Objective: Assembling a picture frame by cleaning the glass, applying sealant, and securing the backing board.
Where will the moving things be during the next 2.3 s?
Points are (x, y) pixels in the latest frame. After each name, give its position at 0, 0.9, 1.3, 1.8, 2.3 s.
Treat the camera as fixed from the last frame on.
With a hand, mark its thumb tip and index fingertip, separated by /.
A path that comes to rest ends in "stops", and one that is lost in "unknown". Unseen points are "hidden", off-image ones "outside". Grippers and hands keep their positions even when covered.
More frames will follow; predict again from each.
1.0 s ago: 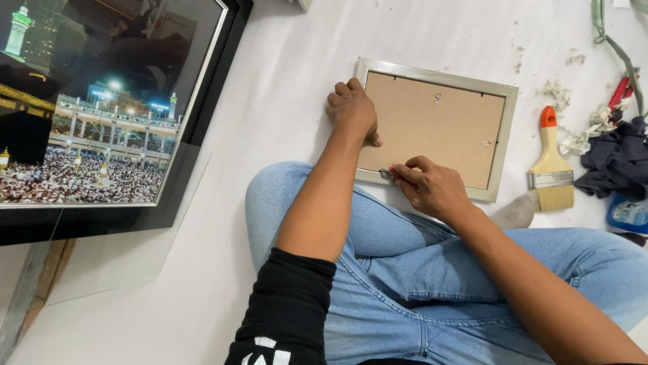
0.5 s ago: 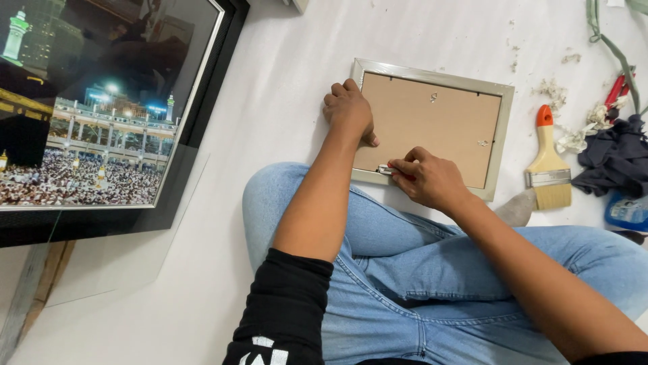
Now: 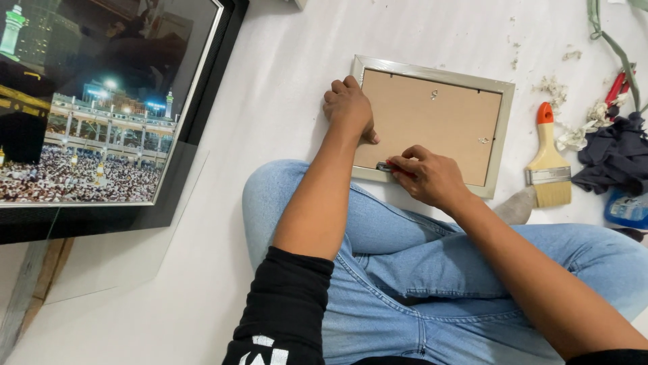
red utility knife: (392, 167) (391, 168) (481, 172) (480, 182) (478, 181)
left hand: (381, 138)/(346, 92) (382, 138)/(348, 93) (443, 183)/(463, 134) (430, 194)/(452, 137) (428, 199)/(451, 137)
right hand: (397, 174)/(392, 160) (398, 169)/(390, 160) (482, 178)/(482, 173) (480, 187)/(490, 184) (478, 187)/(487, 185)

